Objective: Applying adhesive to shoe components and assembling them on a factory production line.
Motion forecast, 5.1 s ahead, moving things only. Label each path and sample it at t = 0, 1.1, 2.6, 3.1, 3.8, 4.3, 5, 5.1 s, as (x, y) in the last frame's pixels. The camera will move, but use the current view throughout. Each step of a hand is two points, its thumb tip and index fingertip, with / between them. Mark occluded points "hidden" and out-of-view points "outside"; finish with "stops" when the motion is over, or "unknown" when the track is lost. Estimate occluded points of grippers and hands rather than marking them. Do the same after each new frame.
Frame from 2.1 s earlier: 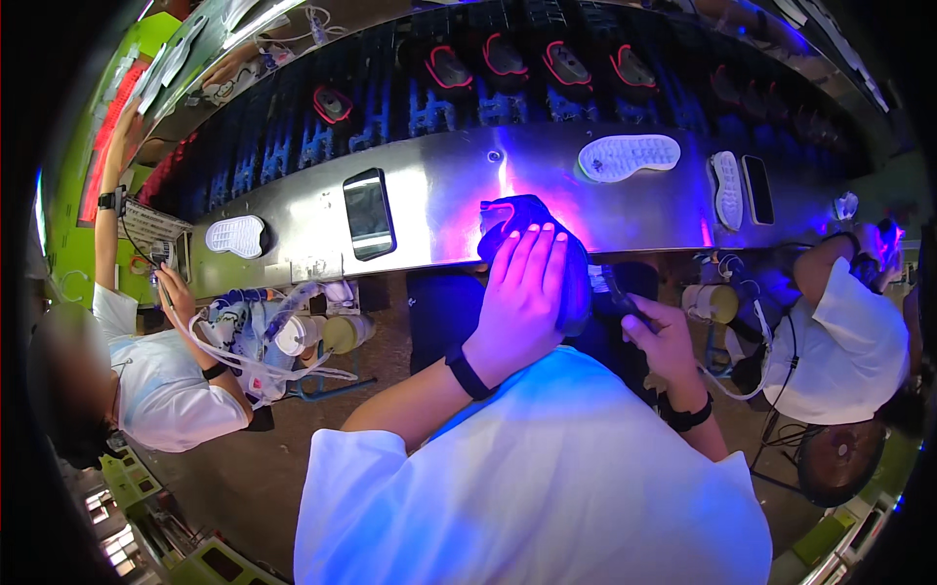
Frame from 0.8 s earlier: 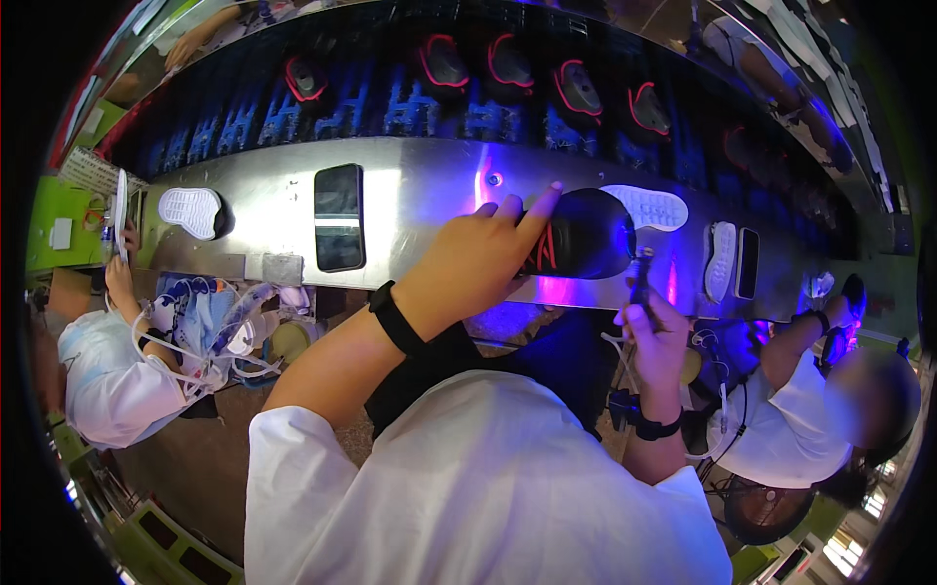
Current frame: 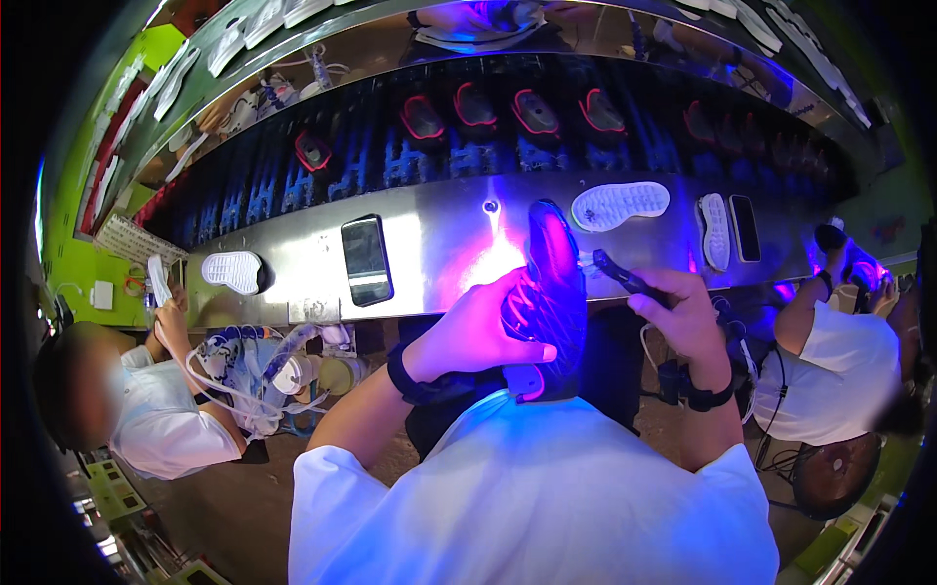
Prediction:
black adhesive brush with hose: (627, 278) (633, 351) (629, 300) (594, 282) (677, 265) (675, 243) (651, 289) (642, 285)
black shoe upper with red trim: (548, 300) (530, 312) (529, 305) (439, 312) (302, 134) (291, 165) stops
black shoe upper with red trim: (473, 105) (473, 105) (473, 105) (473, 105) (473, 105) (473, 105) (400, 162) (430, 184)
left hand: (554, 363)/(555, 285) (532, 307)/(524, 266) (501, 301)/(553, 331) (466, 270)/(498, 244) (340, 114)/(331, 114) (380, 101)/(370, 101) (382, 142)/(392, 142) (395, 159)/(405, 155)
right hand: (631, 302)/(628, 276) (641, 375)/(636, 352) (636, 315)/(629, 284) (587, 299)/(592, 272) (674, 296)/(678, 270) (669, 272)/(674, 248) (647, 312)/(657, 280) (637, 310)/(645, 276)

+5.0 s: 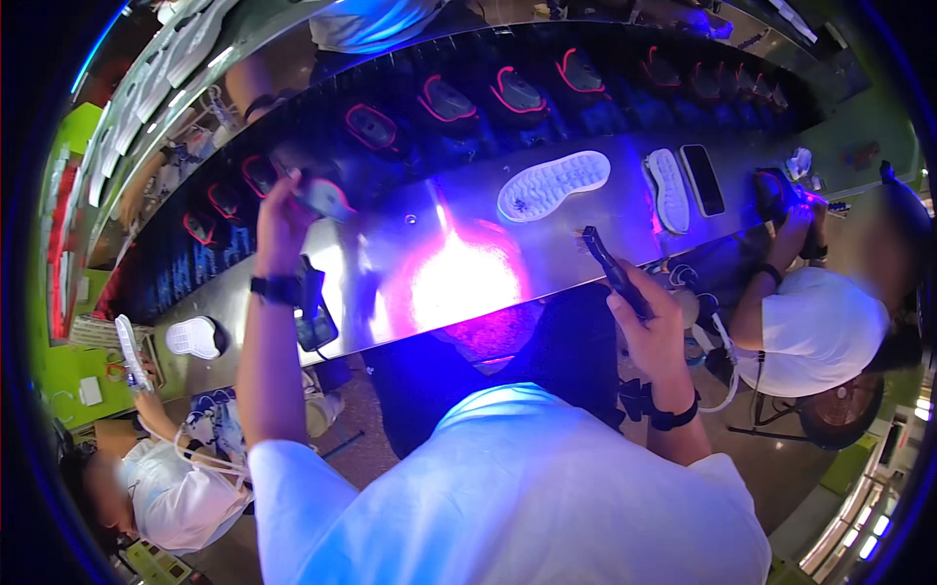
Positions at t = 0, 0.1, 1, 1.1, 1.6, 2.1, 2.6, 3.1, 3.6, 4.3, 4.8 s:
black adhesive brush with hose: (615, 272) (603, 270) (507, 291) (516, 310) (515, 305) (555, 355) (576, 354) (605, 326) (579, 253) (556, 261) (551, 285)
black shoe upper with red trim: (310, 183) (340, 198) (462, 340) (464, 340) (468, 341) (460, 336) (475, 321) (497, 284) (489, 241) (485, 309) (489, 324)
left hand: (298, 165)/(310, 162) (309, 180)/(321, 173) (464, 392)/(458, 360) (461, 391)/(458, 359) (461, 394)/(462, 361) (491, 387)/(470, 339) (513, 368)/(497, 309) (546, 313)/(503, 243) (471, 287)/(446, 197) (492, 403)/(471, 284) (491, 354)/(487, 300)
right hand: (614, 299)/(619, 261) (602, 299)/(605, 259) (516, 310)/(514, 288) (524, 330)/(521, 309) (522, 325)/(519, 304) (562, 374)/(555, 349) (577, 377)/(568, 354) (604, 351)/(610, 320) (577, 276)/(575, 248) (568, 293)/(557, 262) (559, 312)/(548, 286)

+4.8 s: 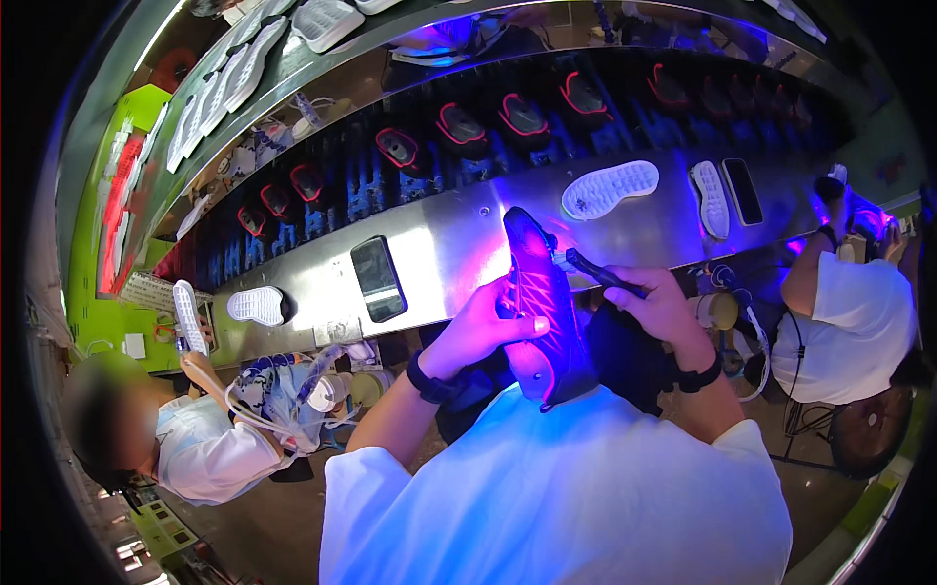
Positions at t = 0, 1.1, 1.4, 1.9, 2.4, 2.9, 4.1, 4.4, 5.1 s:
black adhesive brush with hose: (600, 273) (615, 325) (632, 325) (645, 289) (624, 268) (618, 307) (664, 229) (678, 242) (650, 248)
black shoe upper with red trim: (545, 307) (509, 306) (522, 301) (544, 298) (533, 294) (519, 314) (317, 181) stops
black shoe upper with red trim: (461, 126) (461, 126) (461, 126) (461, 126) (461, 126) (461, 126) (461, 126) (461, 126) (476, 195)
left hand: (546, 324)/(544, 282) (518, 306)/(504, 270) (529, 296)/(520, 266) (515, 270)/(537, 274) (497, 291)/(542, 298) (492, 309)/(534, 332) (378, 123)/(369, 122) (376, 101)/(368, 96) (475, 187)/(459, 171)
right hand: (606, 297)/(598, 274) (629, 345)/(623, 320) (649, 346)/(639, 321) (662, 313)/(650, 280) (644, 289)/(625, 255) (615, 330)/(607, 304) (668, 263)/(670, 241) (675, 275)/(678, 252) (648, 271)/(649, 248)

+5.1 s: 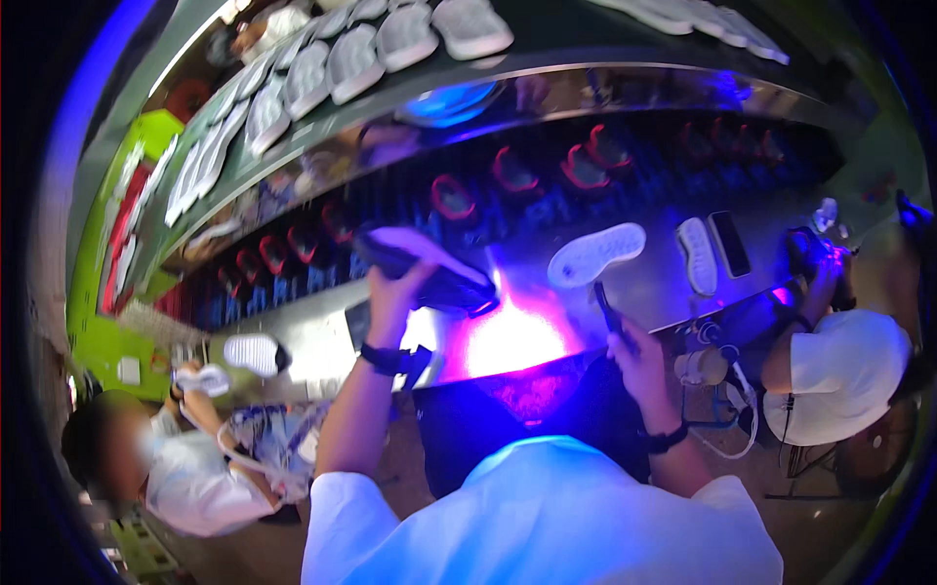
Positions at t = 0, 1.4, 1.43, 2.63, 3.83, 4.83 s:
black adhesive brush with hose: (611, 314) (563, 377) (566, 381) (627, 355) (597, 323) (627, 381)
black shoe upper with red trim: (427, 272) (491, 382) (492, 382) (539, 326) (534, 359) (517, 349)
left hand: (430, 263)/(417, 247) (498, 422)/(500, 389) (499, 422)/(501, 388) (580, 349)/(543, 290) (541, 408)/(537, 337) (520, 349)/(509, 324)
right hand: (608, 338)/(610, 314) (568, 388)/(566, 367) (572, 394)/(569, 373) (626, 380)/(630, 353) (605, 348)/(594, 319) (635, 403)/(627, 379)

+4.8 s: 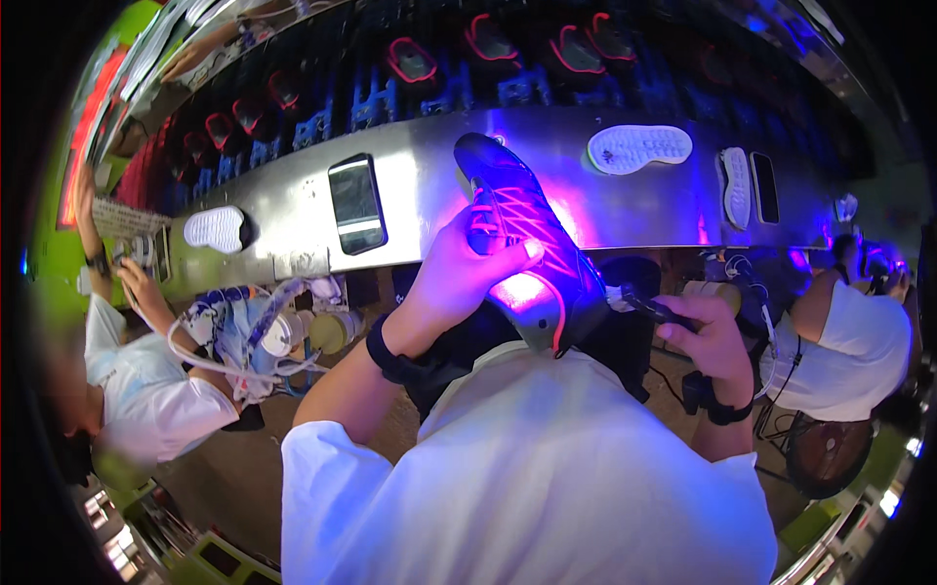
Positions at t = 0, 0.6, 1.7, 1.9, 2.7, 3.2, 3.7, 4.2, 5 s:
black adhesive brush with hose: (650, 309) (667, 248) (606, 201) (614, 224) (678, 204) (700, 238) (661, 200) (606, 219) (615, 271)
black shoe upper with red trim: (530, 246) (537, 241) (506, 191) (396, 101) (322, 77) stops
black shoe upper with red trim: (492, 39) (492, 39) (492, 39) (492, 39) (492, 39) (483, 22) (582, 106) (541, 264) (547, 263)
left hand: (538, 250)/(523, 211) (493, 210)/(538, 225) (514, 205)/(520, 150) (410, 96)/(389, 81) (409, 49)/(400, 51) (480, 24)/(462, 9) (514, 125)/(498, 109) (559, 318)/(553, 273) (551, 313)/(563, 271)
right hand: (655, 337)/(649, 306) (682, 279)/(674, 235) (607, 225)/(609, 190) (615, 252)/(612, 216) (676, 242)/(682, 211) (694, 273)/(705, 244) (662, 231)/(664, 206) (612, 238)/(612, 218) (621, 289)/(616, 268)

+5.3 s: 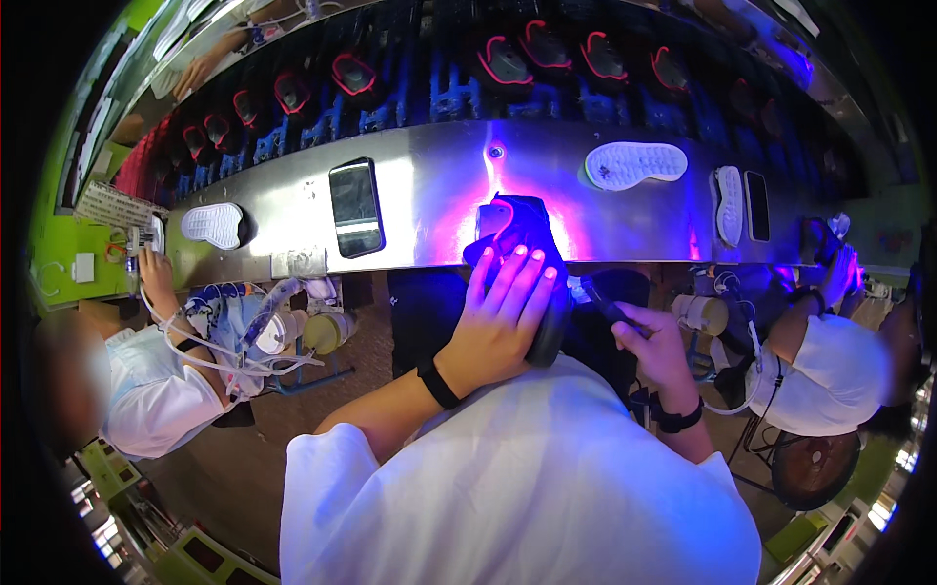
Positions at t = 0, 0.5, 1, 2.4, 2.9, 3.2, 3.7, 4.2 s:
black adhesive brush with hose: (609, 307) (628, 318) (674, 274) (656, 245) (655, 310) (657, 299) (671, 288) (687, 234)
black shoe upper with red trim: (521, 272) (573, 262) (598, 206) (611, 256) (621, 242) (591, 245) (550, 252) (584, 237)
left hand: (545, 329)/(552, 272) (592, 302)/(588, 226) (629, 257)/(609, 179) (609, 280)/(598, 232) (611, 224)/(601, 210) (582, 222)/(577, 215) (520, 210)/(541, 232) (540, 226)/(596, 262)
right hand: (612, 327)/(607, 303) (629, 343)/(618, 319) (674, 300)/(681, 275) (659, 268)/(657, 239) (662, 331)/(656, 309) (667, 315)/(659, 292) (678, 315)/(676, 279) (700, 258)/(693, 223)

